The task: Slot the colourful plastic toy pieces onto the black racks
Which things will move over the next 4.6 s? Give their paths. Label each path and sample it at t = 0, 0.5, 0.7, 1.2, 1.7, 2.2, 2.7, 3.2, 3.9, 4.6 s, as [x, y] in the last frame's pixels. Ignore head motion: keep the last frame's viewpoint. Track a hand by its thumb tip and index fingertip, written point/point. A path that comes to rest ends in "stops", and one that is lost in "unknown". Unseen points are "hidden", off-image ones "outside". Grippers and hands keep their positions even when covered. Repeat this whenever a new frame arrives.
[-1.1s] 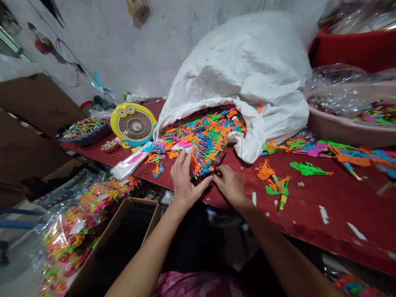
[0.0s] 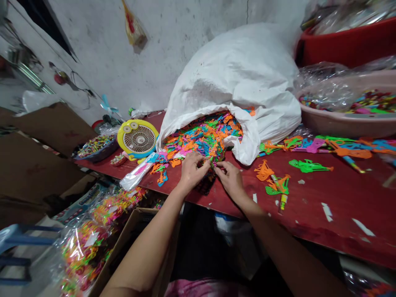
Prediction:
black rack filled with colourful toys: [210, 165] [210, 165] [209, 166] [209, 167] [208, 165] [210, 164] [199, 167] [197, 167] [185, 169] [193, 165]
left hand: [208, 161]/[207, 165] [210, 163]/[206, 168] [208, 159]/[206, 165] [206, 163]/[206, 170] [207, 164]/[204, 171] [211, 161]/[205, 165] [194, 170]/[192, 168] [194, 166]/[194, 167] [189, 183]/[189, 179] [203, 180]/[202, 179]
right hand: [216, 168]/[214, 167] [214, 165]/[214, 168] [214, 165]/[216, 169] [215, 165]/[216, 168] [215, 164]/[215, 166] [218, 169]/[216, 168] [211, 176]/[208, 175] [210, 161]/[198, 148] [197, 169]/[194, 161] [212, 156]/[202, 146]

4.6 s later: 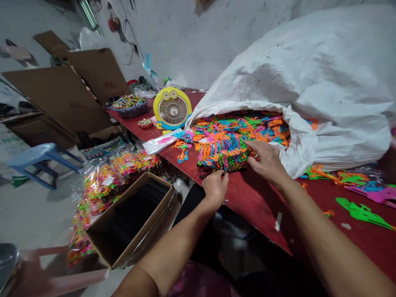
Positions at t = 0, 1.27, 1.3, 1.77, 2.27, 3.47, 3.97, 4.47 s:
left hand: [226, 175]/[225, 173] [209, 168]/[210, 165] [210, 168]/[210, 165] [212, 167]/[211, 166] [211, 167]/[212, 164] [213, 165]/[212, 166] [212, 167]/[206, 154] [224, 172]/[214, 174]
right hand: [250, 156]/[243, 140] [236, 161]/[233, 161] [236, 161]/[233, 161] [238, 163]/[234, 162] [250, 175]/[254, 169] [233, 173]/[237, 173] [232, 180]/[236, 179] [225, 176]/[227, 169]

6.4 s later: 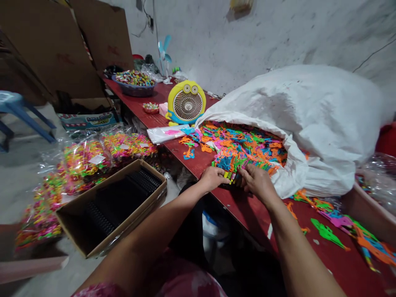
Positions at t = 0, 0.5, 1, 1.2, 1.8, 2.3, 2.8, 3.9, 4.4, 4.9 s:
black rack filled with colourful toys: [235, 170] [237, 169] [240, 172] [241, 173] [240, 175] [247, 179] [248, 177] [249, 182] [264, 194] [263, 192]
left hand: [230, 182]/[225, 181] [229, 181]/[225, 181] [229, 188]/[225, 189] [229, 188]/[226, 187] [225, 191]/[226, 187] [248, 183]/[250, 167] [243, 181]/[246, 175] unknown
right hand: [240, 170]/[245, 178] [239, 168]/[244, 177] [239, 183]/[238, 185] [240, 189]/[242, 184] [235, 190]/[232, 193] [236, 194]/[233, 193] [235, 191]/[232, 192] [247, 207]/[253, 194] [270, 218]/[271, 201] [265, 219]/[269, 203]

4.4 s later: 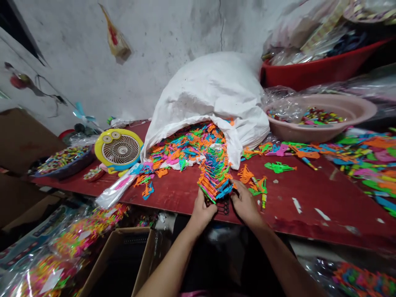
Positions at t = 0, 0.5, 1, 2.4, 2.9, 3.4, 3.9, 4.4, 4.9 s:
black rack filled with colourful toys: [216, 179] [215, 177] [213, 178] [213, 178] [214, 178] [214, 176] [211, 172] stops
orange plastic toy piece: [246, 175] [246, 175] [246, 175] [234, 191] [237, 187] [235, 192] [230, 200] [226, 189] [226, 189]
left hand: [217, 206]/[209, 181] [223, 201]/[214, 185] [217, 197]/[213, 186] [222, 203]/[194, 174] [219, 190]/[218, 175] [218, 189]/[217, 177] stops
right hand: [233, 194]/[225, 179] [232, 197]/[227, 181] [230, 199]/[223, 180] [236, 196]/[237, 198] [239, 198]/[241, 202] [226, 199]/[225, 194] [226, 204]/[219, 198] [219, 197]/[222, 196] [219, 195]/[221, 196]

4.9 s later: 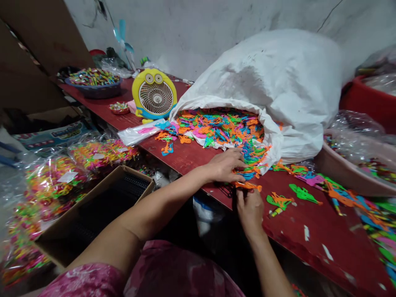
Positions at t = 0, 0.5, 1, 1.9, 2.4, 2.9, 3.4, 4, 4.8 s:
black rack filled with colourful toys: [247, 165] [251, 164] [252, 167] [254, 169] [252, 170] stops
orange plastic toy piece: [248, 186] [240, 183] hidden hidden hidden hidden hidden hidden hidden
left hand: [246, 182]/[249, 170] [251, 176]/[253, 173] [248, 184]/[244, 180] [268, 169]/[262, 155] [269, 168]/[253, 164] [258, 160]/[253, 165] [259, 160]/[252, 165] [265, 169]/[253, 164] [257, 166]/[252, 165]
right hand: [241, 188]/[239, 189] [239, 187]/[240, 189] [239, 186]/[236, 186] [256, 184]/[255, 173] [255, 179]/[252, 176] [254, 172]/[254, 170] [253, 171]/[253, 169] [254, 178]/[254, 171] [252, 177]/[252, 180]

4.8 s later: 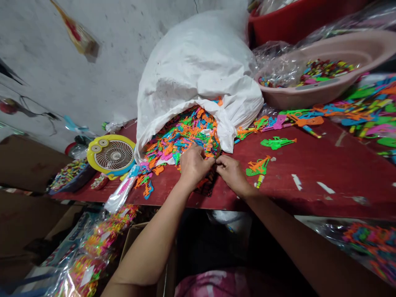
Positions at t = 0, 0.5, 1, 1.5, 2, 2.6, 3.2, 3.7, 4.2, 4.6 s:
black rack filled with colourful toys: [208, 165] [207, 165] [200, 165] [214, 165] [229, 166] [229, 165] [207, 165] [204, 161] stops
green and orange toy pieces: [258, 168] [258, 168] [251, 169] [259, 156] [278, 170] [273, 166] [258, 167] [246, 161] [225, 177] [219, 181]
left hand: [210, 157]/[205, 160] [217, 156]/[206, 158] [189, 188]/[187, 174] [213, 186]/[209, 183] [217, 195]/[222, 189] [229, 190]/[217, 179] [199, 182]/[200, 177] [195, 178]/[196, 175] [193, 184]/[194, 180] [193, 184]/[194, 180]
right hand: [218, 167]/[218, 170] [233, 167]/[227, 166] [264, 166]/[256, 163] [268, 167]/[265, 166] [277, 183]/[287, 180] [275, 180]/[281, 159] [270, 167]/[259, 166] [250, 169]/[244, 162] [224, 187]/[231, 190] [211, 192]/[213, 188]

